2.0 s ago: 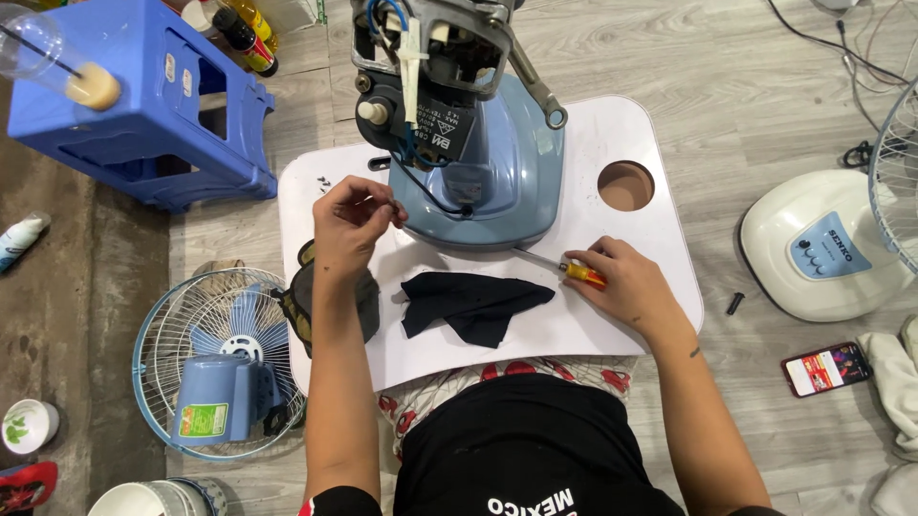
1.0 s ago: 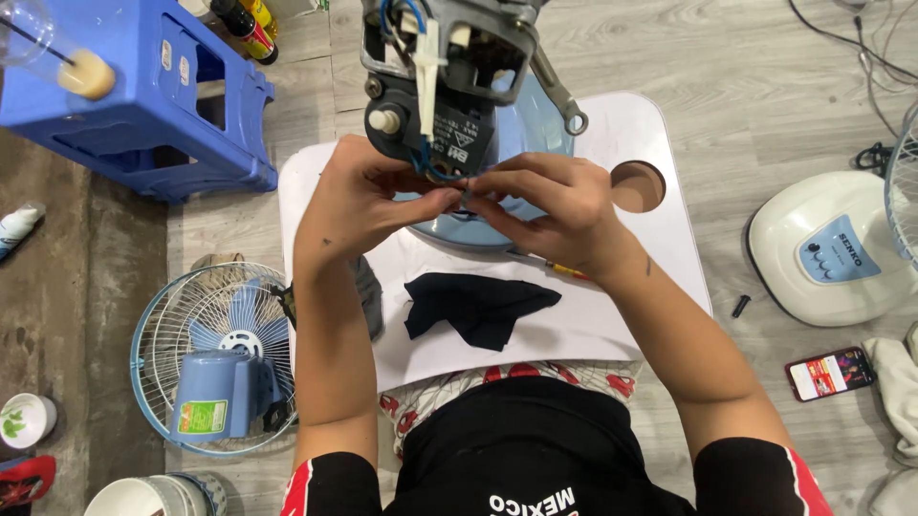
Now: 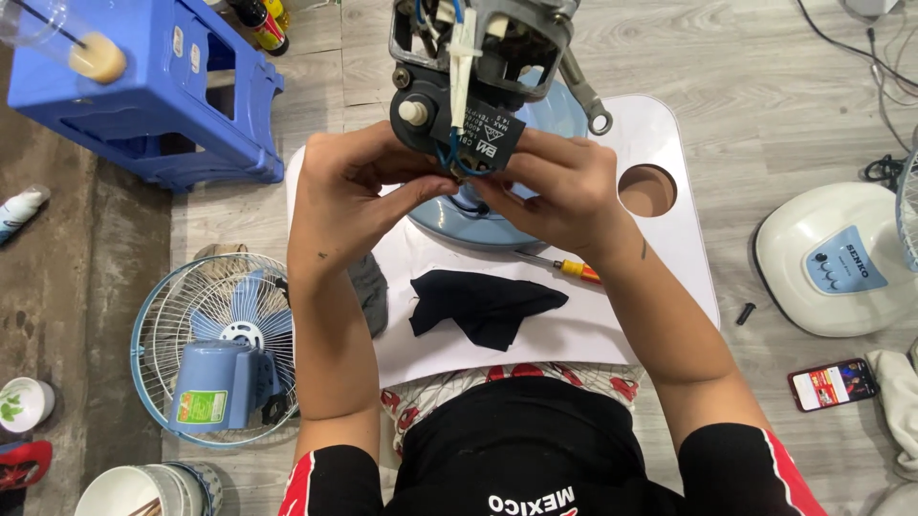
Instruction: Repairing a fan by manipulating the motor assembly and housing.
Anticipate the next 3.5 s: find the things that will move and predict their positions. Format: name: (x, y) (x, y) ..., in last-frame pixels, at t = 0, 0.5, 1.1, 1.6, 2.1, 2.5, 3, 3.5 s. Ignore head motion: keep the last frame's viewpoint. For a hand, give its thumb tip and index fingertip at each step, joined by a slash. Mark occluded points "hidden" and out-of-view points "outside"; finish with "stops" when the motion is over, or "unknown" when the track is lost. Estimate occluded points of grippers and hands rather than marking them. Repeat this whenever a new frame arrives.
small metal screw: hidden hidden (440, 195) (445, 191) (453, 192) (458, 185) hidden hidden
left hand: (452, 182)/(444, 157) (449, 184)/(440, 164) (437, 211)/(422, 183) (449, 207)/(424, 178) (447, 208)/(438, 187) (445, 191)/(438, 176) (446, 192)/(439, 172) (384, 165)/(367, 123)
right hand: (479, 164)/(485, 169) (472, 177)/(466, 184) (448, 201)/(452, 193) (453, 194)/(448, 181) (460, 193)/(463, 171) (469, 191)/(479, 178) (472, 196)/(468, 174) (582, 127)/(587, 90)

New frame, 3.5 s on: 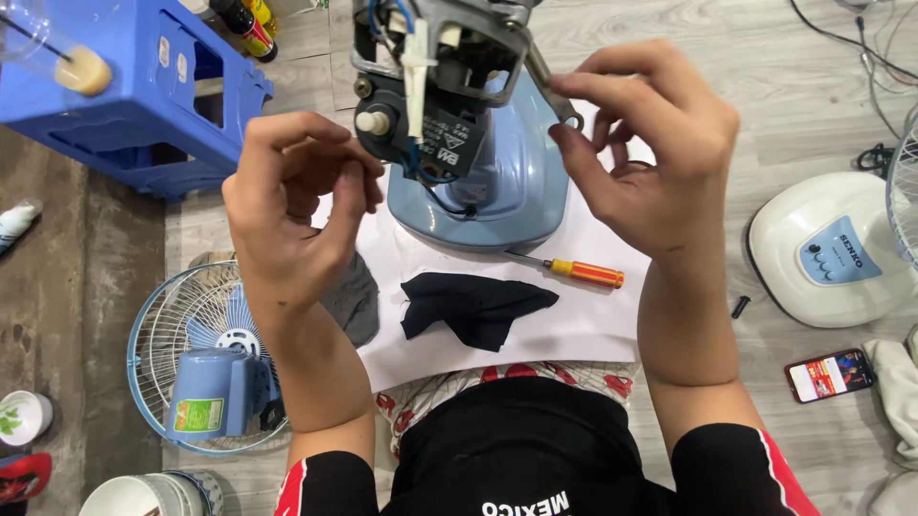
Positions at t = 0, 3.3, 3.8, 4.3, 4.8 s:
blue fan's exposed motor assembly: (433, 79) hidden hidden outside outside
right hand: (558, 126)/(559, 89) (421, 138)/(457, 82) (522, 95)/(530, 20) (546, 123)/(554, 80) (492, 115)/(508, 96)

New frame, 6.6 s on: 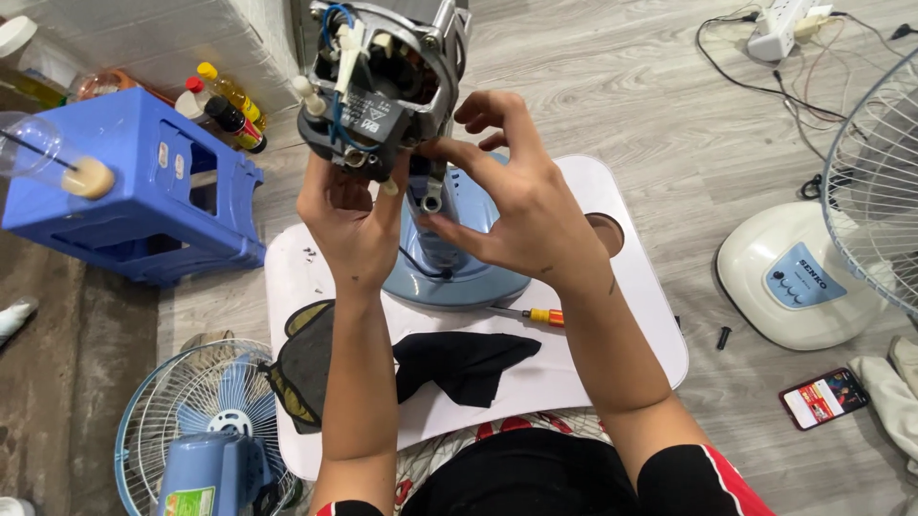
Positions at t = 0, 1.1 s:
left hand: (403, 161)/(373, 128) (391, 164)/(388, 146)

